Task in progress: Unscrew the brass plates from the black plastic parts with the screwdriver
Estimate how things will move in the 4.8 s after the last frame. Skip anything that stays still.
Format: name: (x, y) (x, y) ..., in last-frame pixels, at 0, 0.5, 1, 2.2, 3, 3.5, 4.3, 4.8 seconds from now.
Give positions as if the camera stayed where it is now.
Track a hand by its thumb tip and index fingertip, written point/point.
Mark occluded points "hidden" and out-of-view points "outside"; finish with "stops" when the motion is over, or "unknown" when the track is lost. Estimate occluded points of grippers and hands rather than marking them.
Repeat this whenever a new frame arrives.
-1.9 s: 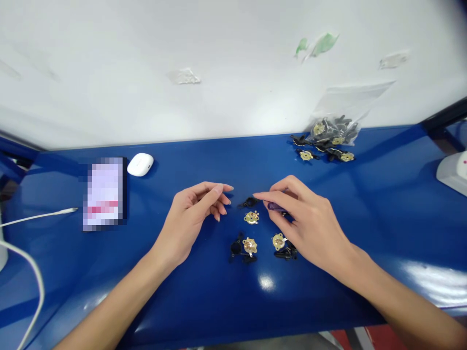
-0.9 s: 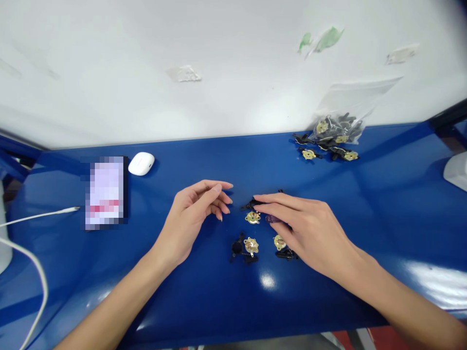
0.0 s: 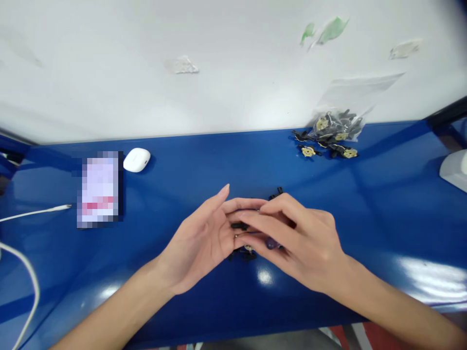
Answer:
purple-handled screwdriver: (273, 242) (283, 243) (277, 232) (270, 224) (280, 212) (286, 229) (285, 224) (287, 233)
small black plastic lever: (242, 226) (248, 218) (245, 215) (250, 216) (255, 205) (254, 208) (255, 216) (257, 229)
left hand: (234, 186)/(271, 206) (234, 187)/(266, 206) (240, 196)/(262, 203) (218, 185)/(232, 187) (219, 183)/(233, 188) (256, 211)/(252, 218) (256, 214)/(255, 218) (258, 226)/(254, 228)
right hand: (252, 228)/(243, 222) (262, 220)/(257, 220) (270, 218)/(253, 217) (262, 219)/(257, 218) (267, 208)/(261, 204) (267, 215)/(260, 209) (258, 225)/(263, 219) (261, 234)/(251, 222)

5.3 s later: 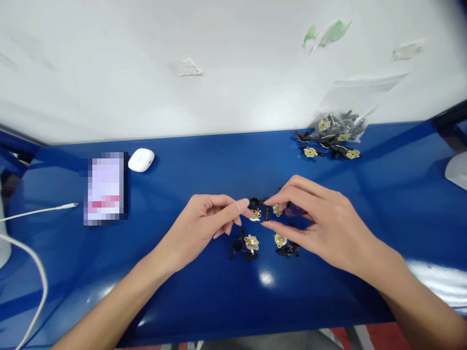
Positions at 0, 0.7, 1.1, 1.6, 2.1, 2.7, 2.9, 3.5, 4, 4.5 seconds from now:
purple-handled screwdriver: (291, 210) (282, 207) (282, 208) (280, 208) (284, 206) (283, 207) (283, 207) (282, 205) (284, 232) (274, 228)
left hand: (254, 203)/(255, 221) (244, 192)/(247, 212) (246, 193)/(248, 212) (244, 194)/(247, 213) (245, 195)/(247, 213) (247, 196)/(248, 213) (247, 195)/(248, 213) (242, 190)/(249, 213) (231, 183)/(266, 199) (233, 186)/(266, 200)
right hand: (269, 221)/(269, 210) (268, 223)/(268, 207) (271, 217)/(270, 209) (269, 215)/(266, 207) (272, 212)/(269, 206) (273, 211)/(270, 210) (273, 211)/(271, 210) (274, 209)/(269, 206) (265, 223)/(254, 217) (268, 218)/(256, 218)

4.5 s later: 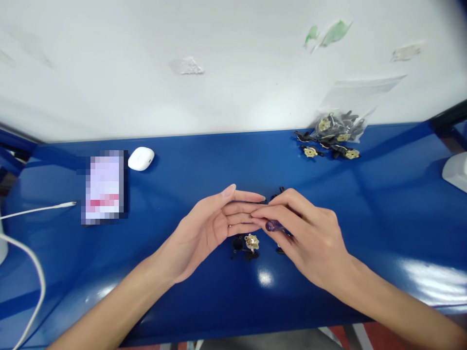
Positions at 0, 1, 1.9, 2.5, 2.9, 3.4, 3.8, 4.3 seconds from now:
purple-handled screwdriver: (275, 227) (278, 208) (262, 239) (270, 213) (268, 214) (283, 203) (275, 213) (272, 215)
left hand: (234, 185)/(267, 199) (203, 167)/(226, 185) (221, 191)/(276, 202) (199, 170)/(231, 169) (192, 165)/(227, 169) (215, 174)/(229, 177) (225, 177)/(236, 187) (224, 177)/(235, 188)
right hand: (269, 217)/(256, 217) (266, 208)/(260, 209) (255, 229)/(244, 231) (265, 213)/(258, 215) (264, 214)/(256, 216) (273, 205)/(265, 206) (269, 215)/(259, 216) (266, 217)/(258, 216)

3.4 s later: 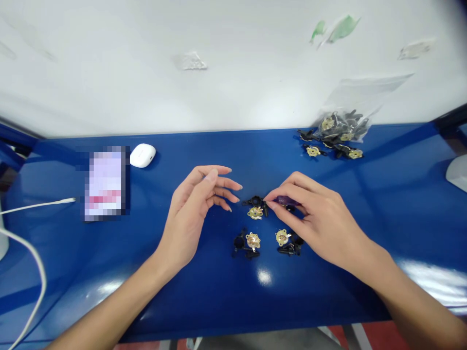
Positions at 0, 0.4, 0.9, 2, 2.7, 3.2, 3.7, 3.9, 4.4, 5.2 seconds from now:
purple-handled screwdriver: (285, 201) (277, 212) (274, 214) (274, 213) (272, 220) (278, 208) (305, 170) (315, 197) stops
left hand: (218, 171)/(231, 175) (228, 174)/(238, 185) (227, 174)/(238, 186) (225, 175)/(236, 186) (225, 172)/(236, 184) (225, 173)/(236, 185) (230, 177)/(235, 184) (232, 179)/(236, 184) (240, 185)/(239, 185) (249, 200)/(250, 191)
right hand: (275, 203)/(267, 205) (270, 213)/(260, 215) (268, 215)/(260, 215) (269, 214)/(261, 215) (267, 219)/(256, 219) (271, 210)/(260, 208) (303, 176)/(299, 175) (305, 179)/(305, 172) (301, 176)/(292, 176) (292, 192)/(278, 194)

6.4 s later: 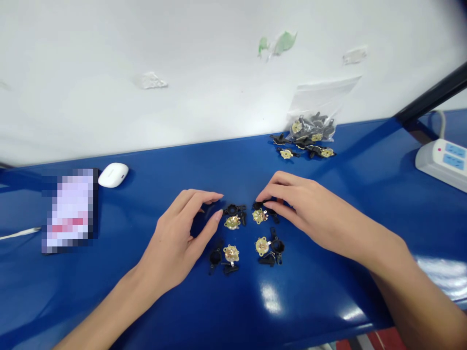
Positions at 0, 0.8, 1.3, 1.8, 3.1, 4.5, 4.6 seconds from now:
black plastic ring housing: (277, 247) (277, 247) (277, 247) (277, 247) (277, 247) (291, 250) (292, 251)
left hand: (219, 215)/(223, 202) (209, 225)/(208, 228) (231, 290)/(225, 244) (229, 287)/(228, 245) (234, 278)/(230, 249) (235, 284)/(229, 244) (234, 283)/(229, 243)
right hand: (269, 201)/(258, 209) (286, 179)/(279, 182) (279, 206)/(268, 206) (268, 244)/(266, 243) (272, 228)/(269, 230) (291, 267)/(288, 255) (293, 267)/(292, 256)

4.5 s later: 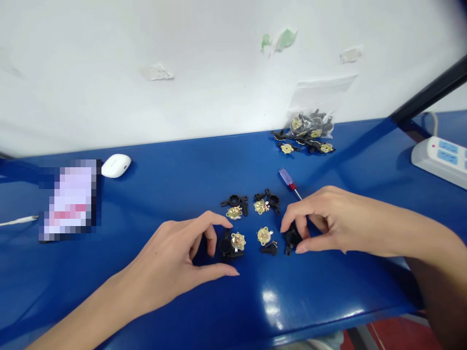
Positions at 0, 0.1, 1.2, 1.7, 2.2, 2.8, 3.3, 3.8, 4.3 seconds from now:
black plastic ring housing: (293, 237) (294, 238) (269, 292) (269, 289) (262, 285) (258, 286) (278, 268) stops
small black plastic lever: (269, 250) (269, 250) (269, 250) (270, 250) (269, 261) (231, 249) (222, 237) stops
left hand: (237, 271)/(231, 232) (236, 270)/(230, 231) (258, 306)/(257, 277) (255, 295)/(266, 288) (255, 285)/(257, 276) (232, 254)/(245, 244) (222, 241)/(231, 234) (223, 241)/(231, 235) (225, 245)/(234, 238)
right hand: (293, 254)/(289, 243) (295, 254)/(294, 244) (281, 249)/(276, 248) (275, 258)/(277, 247) (274, 271)/(281, 262) (266, 294)/(264, 278) (283, 278)/(280, 271) (272, 247)/(269, 252) (273, 245)/(268, 247)

